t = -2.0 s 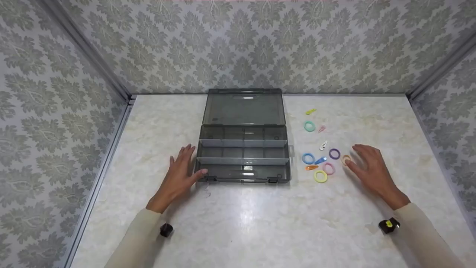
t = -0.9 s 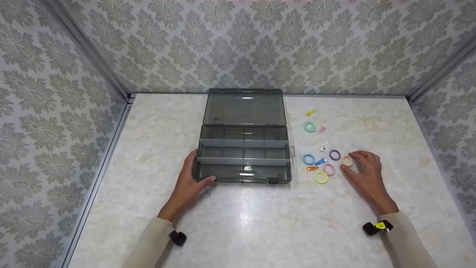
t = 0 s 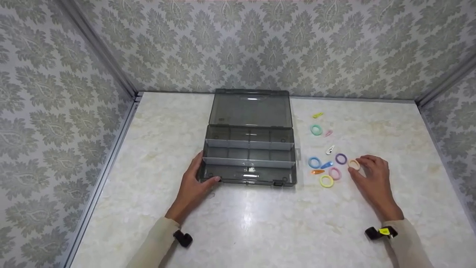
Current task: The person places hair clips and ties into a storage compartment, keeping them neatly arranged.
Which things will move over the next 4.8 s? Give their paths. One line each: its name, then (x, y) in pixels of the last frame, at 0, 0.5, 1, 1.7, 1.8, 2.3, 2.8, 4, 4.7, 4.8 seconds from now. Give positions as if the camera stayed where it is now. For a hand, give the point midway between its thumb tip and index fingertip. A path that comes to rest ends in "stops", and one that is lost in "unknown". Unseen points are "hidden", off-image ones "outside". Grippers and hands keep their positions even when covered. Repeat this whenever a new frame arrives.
peach hair tie: (354, 165) (355, 161) (349, 155) (328, 143) (324, 141) (305, 139) (289, 138) (270, 134) (254, 132) (252, 131)
right hand: (347, 164) (347, 160) (343, 153) (322, 142) (318, 141) (299, 139) (282, 138) (264, 134) (249, 131) (246, 131)

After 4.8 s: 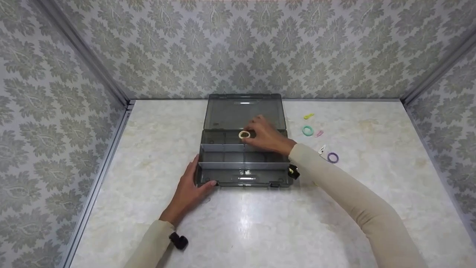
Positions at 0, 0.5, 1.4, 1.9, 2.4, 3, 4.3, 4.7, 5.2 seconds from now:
peach hair tie: (245, 135) (231, 135) (224, 137) (218, 139) (213, 140) stops
right hand: (239, 135) (226, 135) (219, 137) (213, 139) (208, 140) (220, 136) (256, 139) (266, 143) (279, 139)

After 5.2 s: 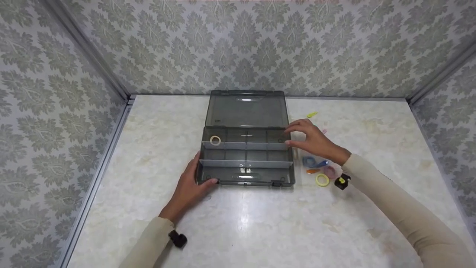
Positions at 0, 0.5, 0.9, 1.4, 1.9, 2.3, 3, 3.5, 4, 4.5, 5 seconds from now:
mint green hair tie: (311, 130) (311, 130) (311, 130) (312, 129) (312, 128) (312, 128) (310, 130) (309, 130) (303, 127) (293, 129) (278, 131)
right hand: (281, 138) (290, 134) (297, 130) (305, 128) (309, 128) (308, 129) (306, 130) (304, 130) (298, 126) (288, 130) (274, 133)

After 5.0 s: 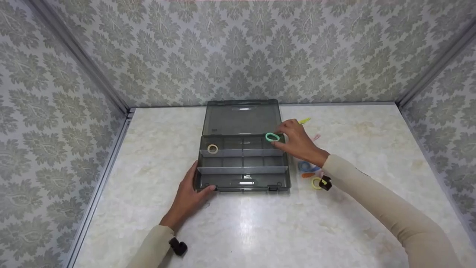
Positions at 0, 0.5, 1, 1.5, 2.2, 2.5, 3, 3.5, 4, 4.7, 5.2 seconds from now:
mint green hair tie: (272, 137) (261, 140) (252, 142) (244, 138) (234, 137) (230, 139) (226, 142) (224, 145) (226, 148) stops
right hand: (269, 139) (258, 142) (248, 142) (241, 138) (231, 137) (227, 140) (223, 143) (221, 145) (227, 143) (245, 138) (260, 139)

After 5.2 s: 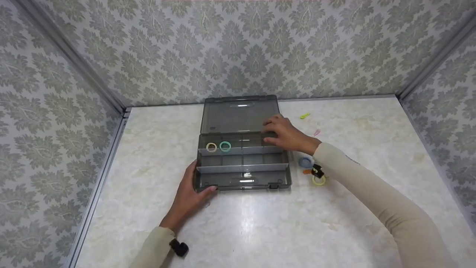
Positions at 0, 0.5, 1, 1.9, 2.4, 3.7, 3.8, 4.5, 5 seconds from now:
blue hair tie: (306, 162) (306, 162) (306, 162) (306, 162) (305, 162) (305, 161) (305, 161) (303, 147) (294, 139)
right hand: (259, 136) (269, 139) (279, 146) (299, 158) (301, 162) (299, 162) (299, 162) (298, 148) (287, 141)

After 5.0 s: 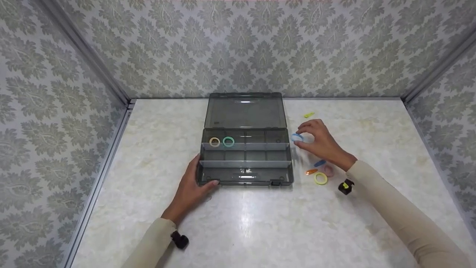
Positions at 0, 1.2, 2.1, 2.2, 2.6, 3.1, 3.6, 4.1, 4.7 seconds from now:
blue hair tie: (297, 137) (270, 135) (253, 134) (252, 135) (247, 136) (243, 138) (241, 141) stops
right hand: (291, 138) (265, 136) (248, 135) (247, 135) (242, 137) (238, 137) (236, 138) (249, 135) (276, 129)

